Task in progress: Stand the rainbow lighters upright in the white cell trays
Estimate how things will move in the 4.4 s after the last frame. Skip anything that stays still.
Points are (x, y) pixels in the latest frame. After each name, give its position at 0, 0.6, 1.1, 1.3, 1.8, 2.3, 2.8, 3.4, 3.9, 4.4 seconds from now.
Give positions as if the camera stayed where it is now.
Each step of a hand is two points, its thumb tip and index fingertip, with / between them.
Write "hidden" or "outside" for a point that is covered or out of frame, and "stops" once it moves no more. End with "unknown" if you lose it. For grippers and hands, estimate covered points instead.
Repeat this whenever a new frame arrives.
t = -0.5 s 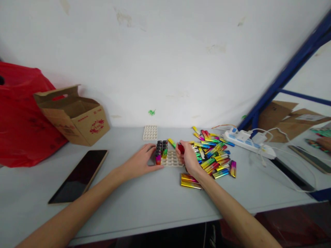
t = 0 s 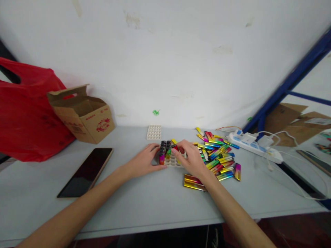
red-gold lighter: (177, 149) (168, 156) stops
blue-gold lighter: hidden hidden hidden hidden (202, 139) (193, 146) (189, 147) (184, 148) (186, 149) (176, 157)
right hand: (170, 149)/(173, 152) (165, 160)/(166, 159) (174, 147)/(180, 155) (200, 142)/(196, 141) (203, 141)/(201, 138) (189, 133)/(187, 145) (177, 143)/(184, 154) (172, 145)/(177, 154) (174, 147)/(183, 156) (166, 151)/(179, 163)

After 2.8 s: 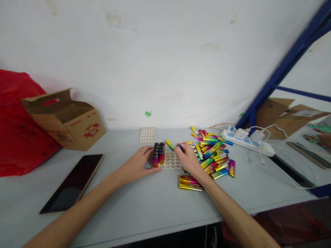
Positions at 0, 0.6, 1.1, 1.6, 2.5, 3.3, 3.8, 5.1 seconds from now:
blue-gold lighter: (182, 148) (175, 150) (178, 151) (168, 160) (163, 162) (159, 163) stops
silver-gold lighter: hidden hidden hidden hidden hidden (193, 129) (189, 134) (185, 139)
left hand: (161, 169)/(160, 153) (161, 169)/(161, 153) (162, 169)/(161, 153) (161, 169)/(161, 153) (161, 169)/(160, 153) (159, 168)/(159, 154) (154, 170)/(157, 154) (153, 169)/(156, 153)
right hand: (170, 145)/(179, 155) (166, 146)/(172, 155) (168, 149)/(177, 157) (159, 153)/(174, 164) (156, 166)/(163, 164) (191, 135)/(190, 140) (186, 137)/(184, 132) (178, 130)/(186, 140)

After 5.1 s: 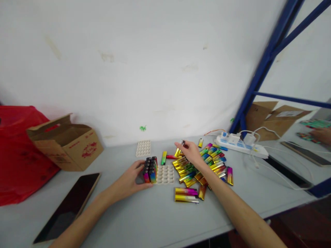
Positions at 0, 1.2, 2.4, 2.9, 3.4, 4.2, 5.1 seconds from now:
silver-gold lighter: (179, 149) (177, 151) (163, 164) (163, 164) (163, 164) (163, 164) hidden
red-gold lighter: hidden hidden hidden (189, 146) (183, 149) (170, 155) (163, 167)
left hand: (151, 183)/(154, 166) (155, 186)/(157, 166) (154, 185)/(156, 166) (154, 185)/(155, 166) (156, 185)/(156, 166) stops
right hand: (172, 141)/(181, 150) (173, 138)/(172, 153) (177, 148)/(176, 151) (189, 147)/(186, 147) (173, 144)/(181, 152) (166, 151)/(170, 158) (174, 153)/(175, 158)

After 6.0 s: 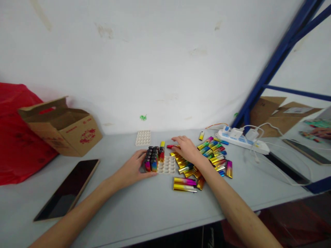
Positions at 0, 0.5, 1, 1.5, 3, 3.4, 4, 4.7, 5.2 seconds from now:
red-gold lighter: (172, 147) (177, 140) (176, 146) hidden (160, 160) stops
green-gold lighter: (162, 145) (162, 145) (162, 145) (162, 145) (162, 145) (165, 151) (173, 141) (174, 139) (176, 142)
right hand: (172, 146)/(170, 143) (171, 135)/(173, 138) (171, 136)/(177, 151) unknown

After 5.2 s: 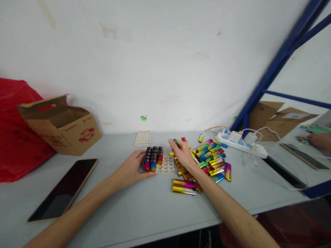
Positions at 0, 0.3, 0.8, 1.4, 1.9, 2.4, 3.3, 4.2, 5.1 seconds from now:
green-gold lighter: (176, 143) (177, 144) (178, 143) (164, 159) (161, 162) stops
red-gold lighter: (185, 141) (185, 141) (185, 141) (185, 141) (185, 141) (185, 142) (185, 136) (171, 152) (165, 160)
right hand: (167, 138)/(174, 151) (169, 142)/(176, 151) (169, 140)/(174, 149) (156, 158)/(169, 164) (155, 165)/(168, 165) (186, 143)/(181, 143) (177, 135)/(181, 135) (166, 139)/(171, 157) (159, 150)/(168, 158)

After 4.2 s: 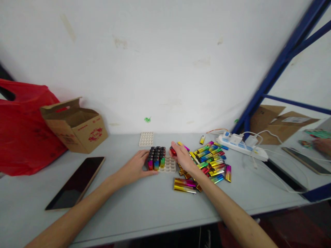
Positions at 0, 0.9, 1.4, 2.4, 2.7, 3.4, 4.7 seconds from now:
red-gold lighter: (173, 152) (168, 159) (164, 164) (161, 165) stops
magenta-gold lighter: (184, 147) (184, 147) (184, 147) (183, 146) (183, 141) (178, 145) (168, 153)
right hand: (169, 140)/(173, 157) (162, 150)/(170, 158) (153, 169)/(165, 169) (185, 147)/(184, 147) (181, 140)/(183, 140) (174, 135)/(175, 148) (164, 151)/(169, 151)

